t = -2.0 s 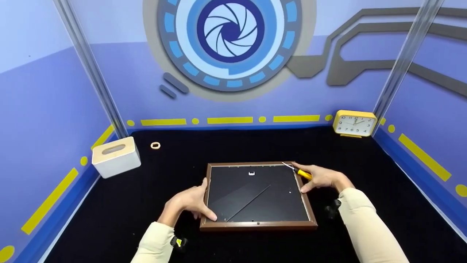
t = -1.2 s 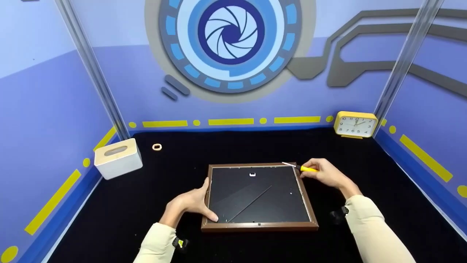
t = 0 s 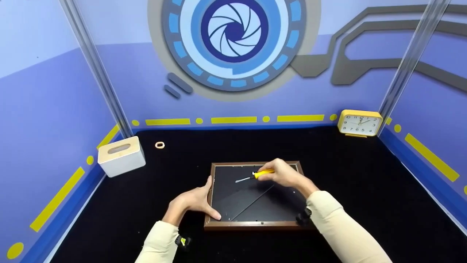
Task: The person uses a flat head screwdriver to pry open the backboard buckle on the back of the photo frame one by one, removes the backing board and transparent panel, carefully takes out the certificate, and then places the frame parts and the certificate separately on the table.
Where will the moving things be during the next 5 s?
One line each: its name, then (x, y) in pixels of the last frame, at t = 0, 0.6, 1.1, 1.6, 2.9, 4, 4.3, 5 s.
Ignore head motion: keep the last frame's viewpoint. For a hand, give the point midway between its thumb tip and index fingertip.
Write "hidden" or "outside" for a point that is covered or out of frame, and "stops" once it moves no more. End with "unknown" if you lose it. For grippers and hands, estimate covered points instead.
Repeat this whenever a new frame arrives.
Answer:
yellow-handled flat head screwdriver: (256, 175) (235, 187) (236, 188) (235, 188) (233, 187) (232, 189) (228, 184) (228, 185)
right hand: (260, 179) (239, 191) (239, 193) (239, 193) (238, 192) (237, 193) (232, 187) (211, 184)

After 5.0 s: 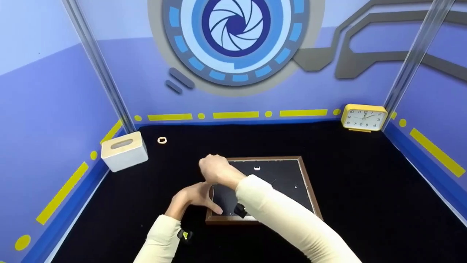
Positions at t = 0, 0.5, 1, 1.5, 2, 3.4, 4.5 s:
yellow-handled flat head screwdriver: (230, 180) (230, 181) (267, 166) (306, 186) (310, 194) (312, 169) (289, 172)
left hand: (225, 196) (220, 192) (220, 192) (220, 192) (220, 193) (214, 185) (226, 188)
right hand: (212, 179) (237, 182) (263, 171) (302, 189) (307, 193) (306, 172) (291, 177)

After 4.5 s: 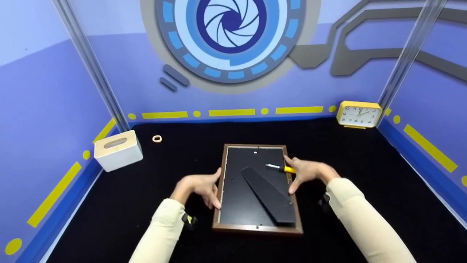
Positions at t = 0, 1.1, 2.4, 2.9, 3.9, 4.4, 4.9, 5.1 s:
yellow-handled flat head screwdriver: (285, 169) (288, 169) (257, 172) (253, 168) (245, 175) (244, 177) stops
right hand: (288, 175) (288, 171) (258, 175) (254, 172) (248, 179) (247, 181) stops

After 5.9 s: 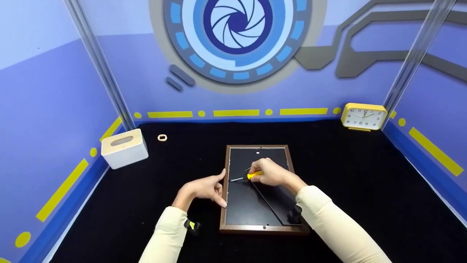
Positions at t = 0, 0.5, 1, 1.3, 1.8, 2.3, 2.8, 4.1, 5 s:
yellow-handled flat head screwdriver: (250, 176) (248, 176) (246, 175) (242, 172) (232, 171) (235, 171) (238, 171) (332, 179) (333, 181)
right hand: (253, 181) (252, 180) (249, 179) (246, 176) (240, 171) (229, 171) (242, 173) (332, 181) (329, 174)

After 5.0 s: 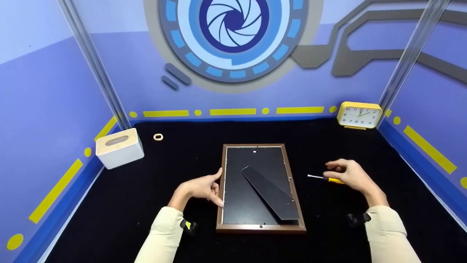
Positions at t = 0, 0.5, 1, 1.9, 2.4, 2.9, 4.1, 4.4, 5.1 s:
left hand: (226, 186) (225, 186) (225, 186) (225, 186) (225, 186) (228, 183) (233, 175) (233, 174) (236, 179)
right hand: (326, 172) (289, 174) (264, 185) (265, 198) (267, 196) (269, 194) stops

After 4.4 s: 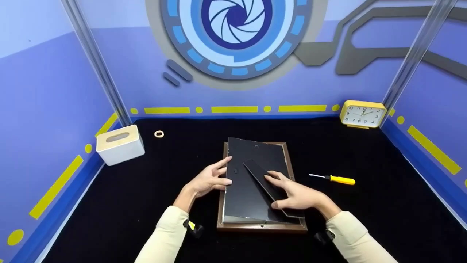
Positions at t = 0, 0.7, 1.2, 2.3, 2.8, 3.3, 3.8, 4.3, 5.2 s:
black backing board with stand: (260, 180) (259, 180) (257, 176) (254, 168) (254, 168) (254, 168) (254, 162) (292, 141) (320, 140)
right hand: (270, 192) (270, 190) (285, 174) (287, 186) (288, 183) (286, 191) (289, 184) (323, 159) (349, 153)

